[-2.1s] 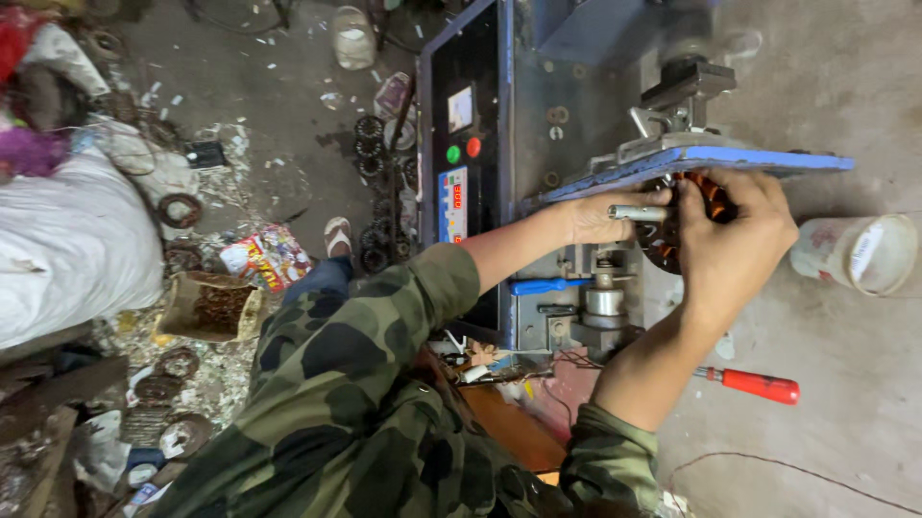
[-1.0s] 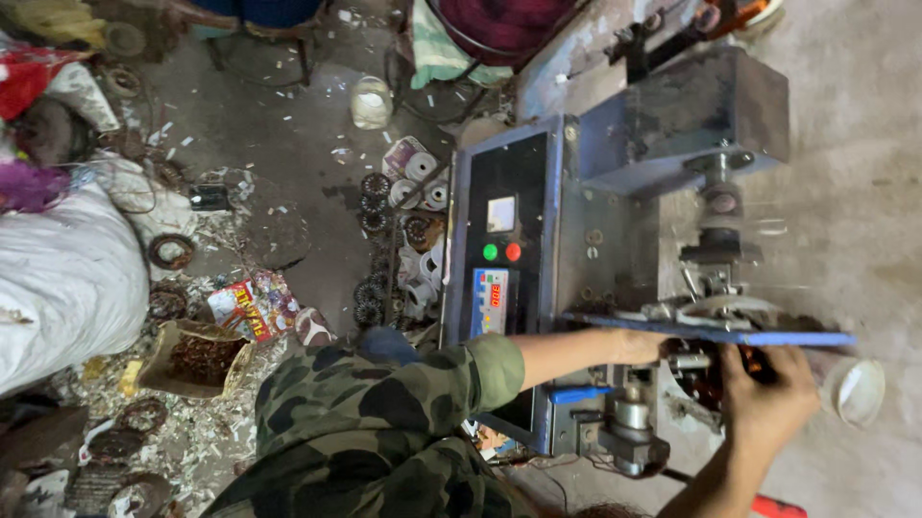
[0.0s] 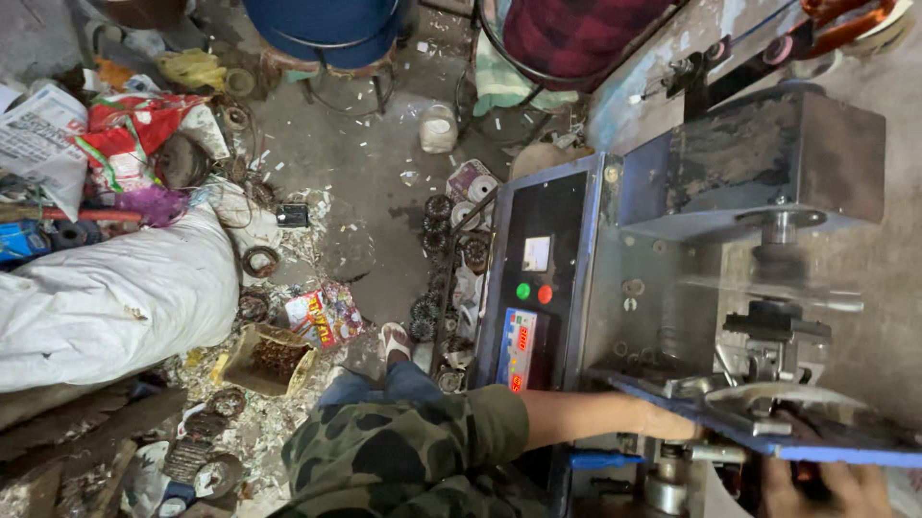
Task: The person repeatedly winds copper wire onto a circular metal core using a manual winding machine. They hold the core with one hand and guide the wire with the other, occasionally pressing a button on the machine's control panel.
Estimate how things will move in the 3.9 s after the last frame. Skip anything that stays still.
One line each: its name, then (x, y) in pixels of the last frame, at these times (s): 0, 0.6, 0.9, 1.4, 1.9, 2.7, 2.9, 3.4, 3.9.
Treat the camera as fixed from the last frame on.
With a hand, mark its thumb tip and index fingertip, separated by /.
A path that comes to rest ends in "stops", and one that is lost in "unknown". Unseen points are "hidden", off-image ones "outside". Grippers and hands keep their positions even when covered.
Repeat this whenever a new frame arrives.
round metal stator core with copper windings: (761, 475) (779, 470) (763, 471) (758, 477) (771, 477) (771, 471) (766, 471) (759, 473) (747, 490)
left hand: (739, 413)/(765, 405) (753, 413)/(789, 401) (735, 411)/(776, 391) (739, 400)/(765, 405) (742, 404)/(765, 409) (726, 405)/(747, 407) (725, 405)/(746, 406) (718, 425)/(738, 424) (672, 416)/(692, 415)
right hand: (770, 439)/(788, 418) (792, 442)/(820, 436) (781, 447)/(810, 432) (770, 446)/(793, 426) (762, 440)/(781, 412) (769, 441)/(777, 419) (771, 436)/(792, 419) (766, 452)/(795, 436) (750, 472)/(771, 451)

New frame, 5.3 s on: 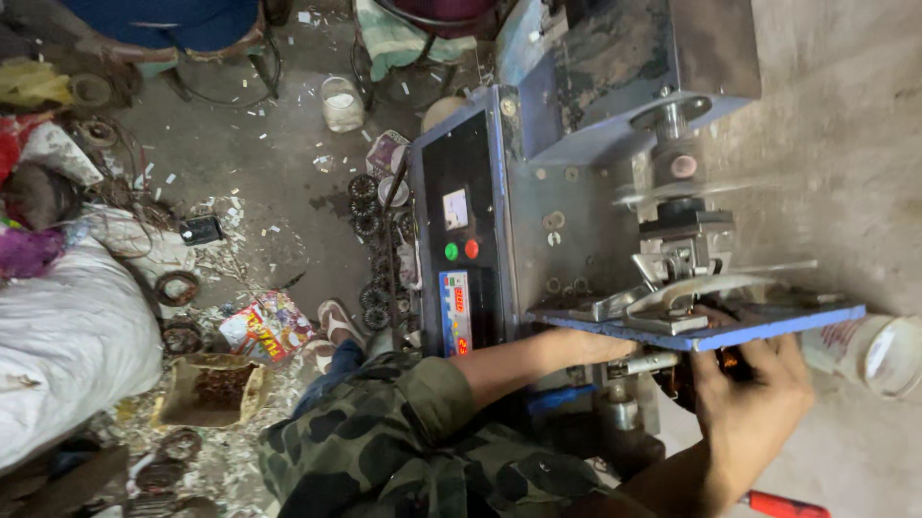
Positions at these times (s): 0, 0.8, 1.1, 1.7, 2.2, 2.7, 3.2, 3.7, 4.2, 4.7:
round metal stator core with copper windings: (702, 366) (710, 354) (713, 351) (710, 356) (711, 355) (710, 354) (709, 357) (705, 372) (696, 369) (703, 362)
rotating metal winding arm with counterweight: (677, 180) (677, 180) (677, 180) (677, 180) (677, 180) (677, 180) (677, 180) (677, 180) (677, 180) (690, 193)
left hand: (649, 325)/(674, 316) (653, 320)/(684, 299) (662, 321)/(687, 303) (654, 319)/(687, 294) (652, 321)/(686, 292) (666, 314)/(688, 292) (665, 321)/(685, 297) (642, 367)/(668, 363) (591, 270)/(606, 268) (667, 170)/(682, 190)
right hand: (702, 340)/(717, 316) (710, 327)/(735, 312) (710, 328)/(736, 313) (710, 330)/(735, 314) (710, 328)/(736, 314) (710, 331)/(735, 316) (709, 331)/(733, 308) (700, 347)/(716, 323) (682, 353)/(696, 331) (683, 347)/(700, 320)

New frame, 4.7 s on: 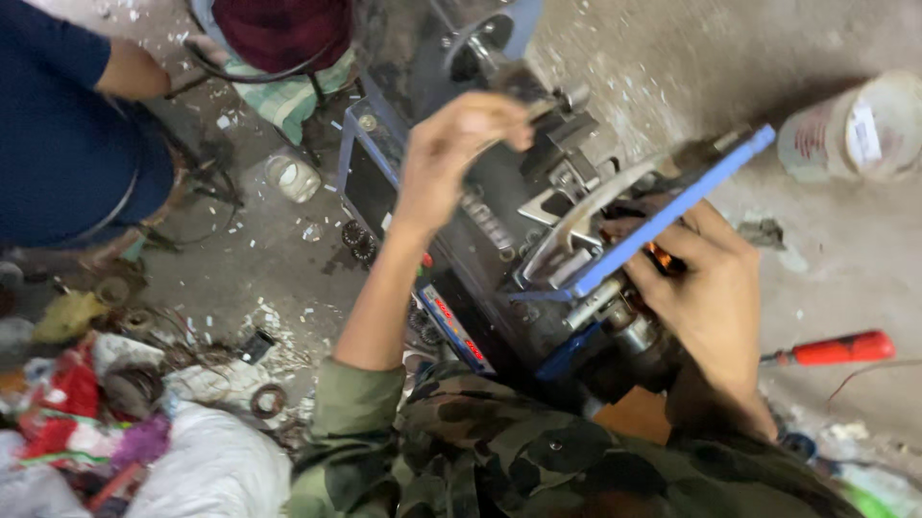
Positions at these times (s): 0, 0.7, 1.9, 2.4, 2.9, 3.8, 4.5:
round metal stator core with copper windings: (645, 256) (641, 260) (659, 280) (652, 281) (652, 283) (706, 260) (731, 219)
left hand: (479, 105)/(522, 105) (466, 182)/(444, 157) (645, 306)/(619, 246) (627, 314)/(625, 264) (626, 315)/(621, 260) (641, 234)/(665, 215) (683, 171)/(708, 146)
right hand: (621, 251)/(619, 218) (624, 249)/(630, 225) (649, 264)/(676, 235) (644, 274)/(681, 233) (636, 268)/(646, 257) (702, 244)/(714, 226) (688, 223)/(699, 204)

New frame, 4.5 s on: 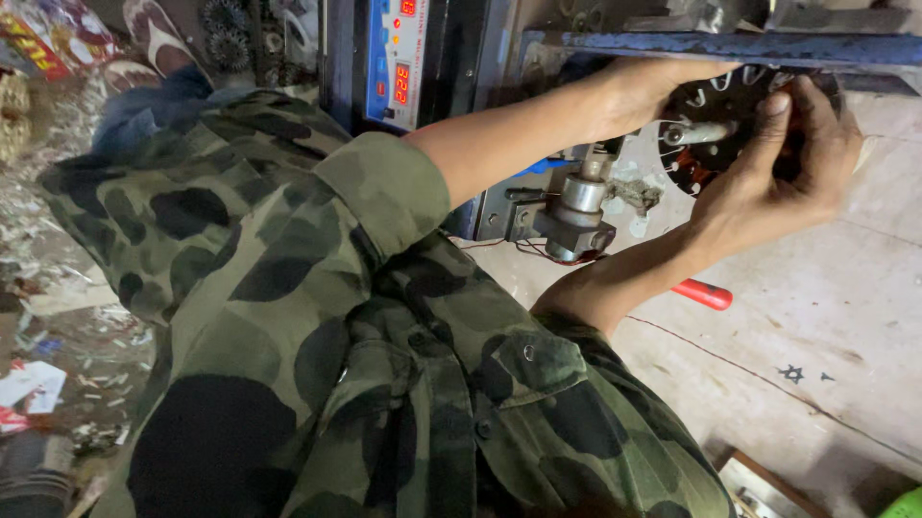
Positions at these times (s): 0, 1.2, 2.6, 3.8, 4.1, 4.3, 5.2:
round metal stator core with copper windings: (742, 132) (744, 143) (754, 119) (690, 136) (688, 130) (700, 117) (701, 104)
left hand: (737, 62)/(752, 65) (716, 79)/(725, 95) (533, 115)/(546, 118) (630, 95)/(655, 105) (631, 69)/(658, 75) (663, 62)/(681, 77) (666, 50)/(701, 25)
right hand: (779, 90)/(803, 81) (800, 86)/(813, 87) (765, 84)/(791, 62) (754, 84)/(801, 36) (767, 58)/(803, 28) (768, 59)/(813, 21) (742, 58)/(790, 35)

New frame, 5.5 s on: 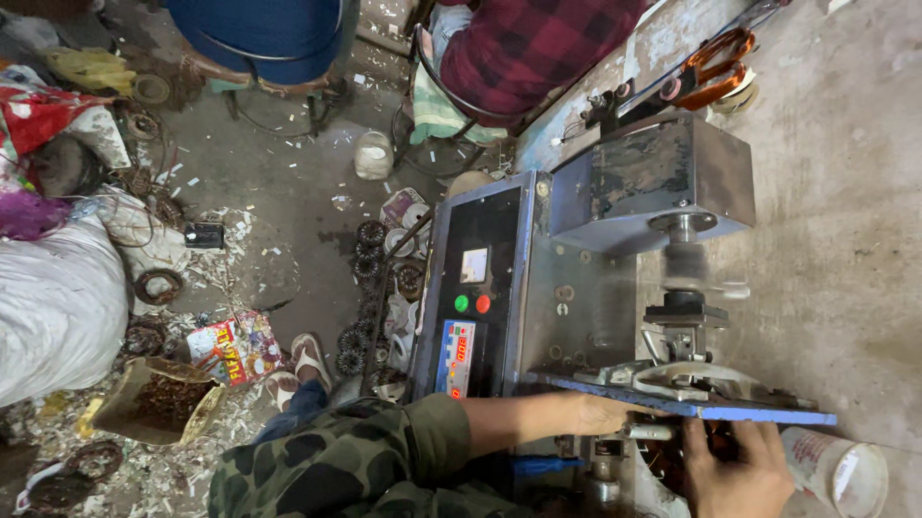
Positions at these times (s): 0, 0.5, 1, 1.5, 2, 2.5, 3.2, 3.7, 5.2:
round metal stator core with copper windings: (689, 443) (694, 442) (694, 445) (695, 443) (697, 446) (695, 448) (674, 462) (667, 460) (662, 460)
left hand: (653, 406)/(678, 386) (661, 406)/(687, 385) (662, 405)/(687, 387) (662, 405)/(686, 387) (660, 405)/(684, 387) (661, 411)/(681, 387) (619, 416)/(641, 400) (616, 415)/(640, 404) (592, 419)/(613, 417)
right hand: (693, 415)/(720, 401) (695, 413)/(722, 399) (695, 414)/(721, 398) (695, 412)/(722, 397) (701, 418)/(727, 405) (699, 417)/(728, 402) (683, 443)/(697, 420) stops

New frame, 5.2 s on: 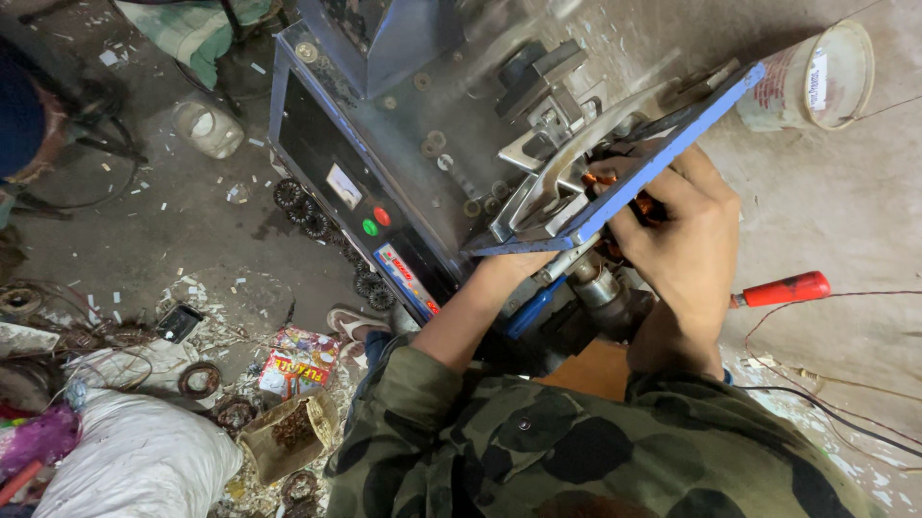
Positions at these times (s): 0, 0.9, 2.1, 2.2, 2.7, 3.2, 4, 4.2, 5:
left hand: (546, 209)/(565, 187) (549, 195)/(569, 182) (551, 197)/(571, 180) (551, 196)/(571, 180) (552, 196)/(572, 180) (554, 197)/(574, 178) (576, 232)/(596, 211) (525, 290)/(548, 271) (455, 62)/(494, 60)

